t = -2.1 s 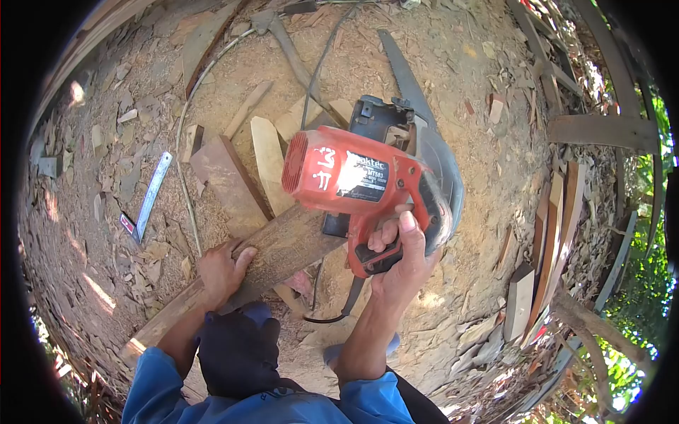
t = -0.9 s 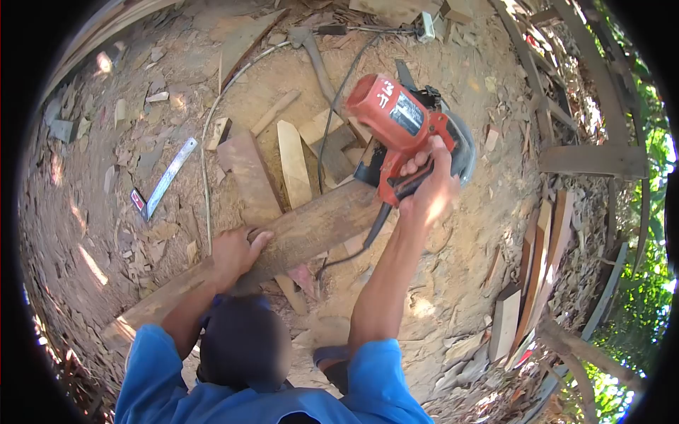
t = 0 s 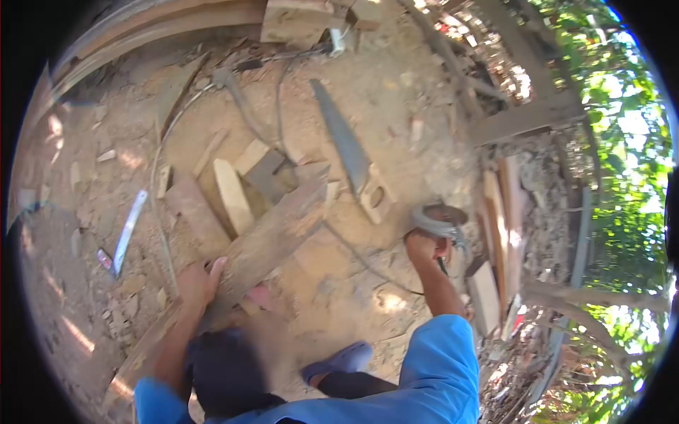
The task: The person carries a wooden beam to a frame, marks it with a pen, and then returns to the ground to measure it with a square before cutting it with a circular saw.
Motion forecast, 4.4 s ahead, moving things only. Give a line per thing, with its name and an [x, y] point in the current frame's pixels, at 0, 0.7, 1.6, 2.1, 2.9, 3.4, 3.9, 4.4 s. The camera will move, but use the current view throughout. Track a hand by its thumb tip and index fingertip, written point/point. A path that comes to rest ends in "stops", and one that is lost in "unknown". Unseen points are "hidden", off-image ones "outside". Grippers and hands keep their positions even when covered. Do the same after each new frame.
long weathered wooden beam: [246, 261] [188, 357] hidden hidden hidden hidden hidden hidden
left hand: [222, 260]/[208, 267] [127, 331]/[137, 334] unknown
right hand: [413, 240]/[416, 235] outside/[287, 349] unknown

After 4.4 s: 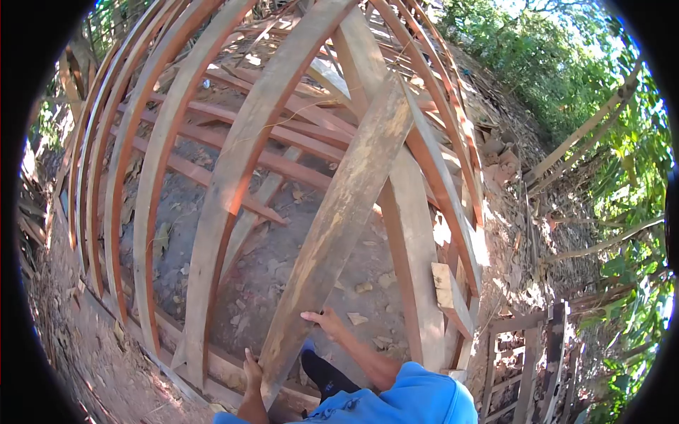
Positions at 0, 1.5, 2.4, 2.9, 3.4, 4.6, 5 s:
long weathered wooden beam: [327, 246] [279, 352] [278, 337] [276, 338] [326, 245] [327, 220] [315, 225]
left hand: [246, 349]/[261, 361] [244, 350]/[259, 357] [241, 339]/[255, 347] [239, 340]/[256, 350] [245, 330]/[258, 339] [265, 285]/[272, 294] [264, 273]/[274, 274]
right hand: [303, 315]/[303, 310] [304, 307]/[297, 302] [303, 291]/[297, 284] [304, 293]/[298, 286] [310, 288]/[316, 279] [329, 248]/[330, 239] [386, 285]/[392, 275]

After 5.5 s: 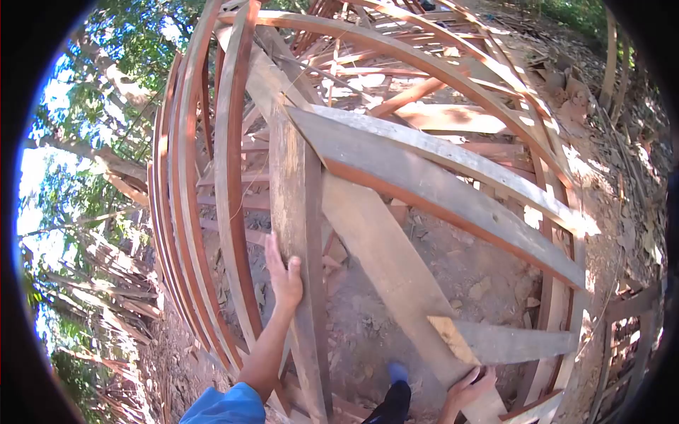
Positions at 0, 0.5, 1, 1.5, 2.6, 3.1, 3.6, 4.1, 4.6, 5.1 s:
long weathered wooden beam: [299, 238] [300, 238] [300, 247] [296, 253] hidden [292, 240] [292, 231] stops
black pen: hidden hidden hidden hidden hidden [365, 109] [318, 105] stops
left hand: [300, 258]/[271, 237] [304, 257]/[276, 235] [282, 263]/[271, 247] [282, 267]/[271, 251] unknown

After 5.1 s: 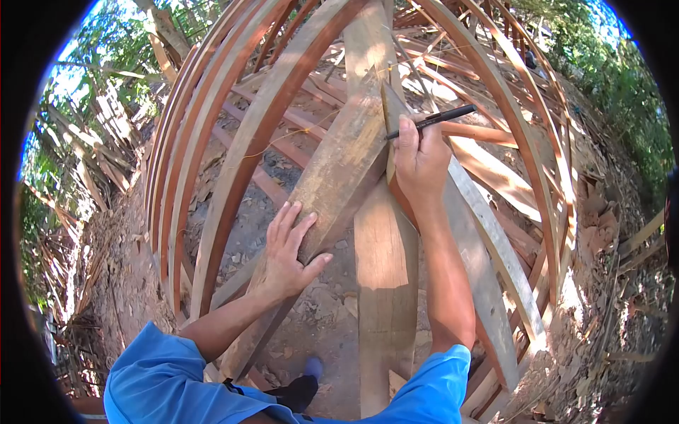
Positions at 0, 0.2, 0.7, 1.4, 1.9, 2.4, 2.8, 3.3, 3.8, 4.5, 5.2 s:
long weathered wooden beam: [312, 225] [312, 224] [312, 224] [300, 240] [300, 267] [191, 324] [192, 389] outside outside outside outside
black pen: [430, 121] [428, 122] [428, 123] [547, 240] hidden hidden hidden hidden hidden hidden hidden
left hand: [324, 258]/[310, 216] [323, 258]/[310, 215] [325, 258]/[311, 216] [277, 267]/[264, 231] [246, 288]/[254, 295] [145, 342]/[168, 335] [153, 388]/[167, 380] outside outside unknown
right hand: [401, 122]/[404, 126] [399, 122]/[403, 126] [398, 122]/[403, 126] [520, 219]/[508, 209] unknown

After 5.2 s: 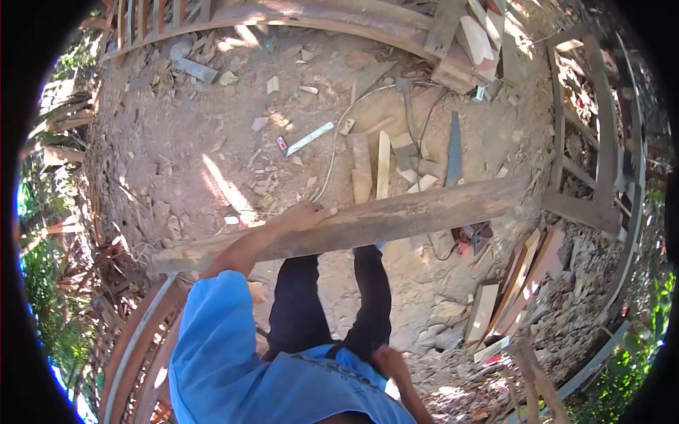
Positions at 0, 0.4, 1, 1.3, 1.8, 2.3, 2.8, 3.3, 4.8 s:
long weathered wooden beam: [350, 227] [342, 192] [350, 173] stops
metal try square with red label: [307, 140] [307, 140] [307, 140] [314, 135] [298, 137] [378, 161] [405, 171] [410, 168] hidden
left hand: [334, 210]/[321, 217] [320, 179]/[313, 184] [303, 162]/[298, 159] [303, 151]/[300, 146] [303, 140]/[303, 134] [381, 182]/[377, 175] [405, 174]/[404, 162] [413, 174]/[415, 161] unknown
right hand: [369, 356]/[375, 359] [428, 276]/[428, 278] [391, 231]/[391, 235] [390, 245]/[391, 248] [385, 234]/[388, 237] [374, 199]/[375, 192] [394, 194]/[389, 192] [400, 188]/[395, 185] unknown

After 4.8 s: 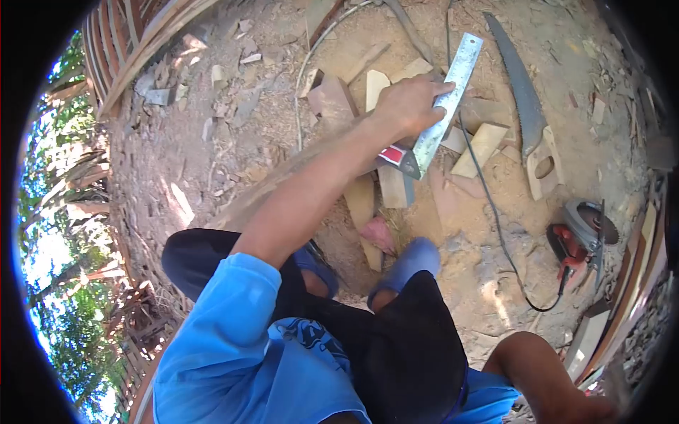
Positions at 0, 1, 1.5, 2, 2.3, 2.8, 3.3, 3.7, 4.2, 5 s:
red circular saw: [580, 241] [580, 241] [580, 241] [580, 241] [580, 241] [583, 234] [592, 247] [495, 266] [464, 328] [382, 194]
long weathered wooden beam: [295, 170] [295, 170] [295, 170] [295, 170] [295, 170] [295, 170] [295, 170] [295, 170] [295, 170] [326, 172]
metal try square with red label: hidden [445, 108] [445, 110] [398, 99] [258, 88] [267, 122] stops
black pen: hidden [491, 101] [462, 222] hidden hidden hidden hidden hidden hidden hidden

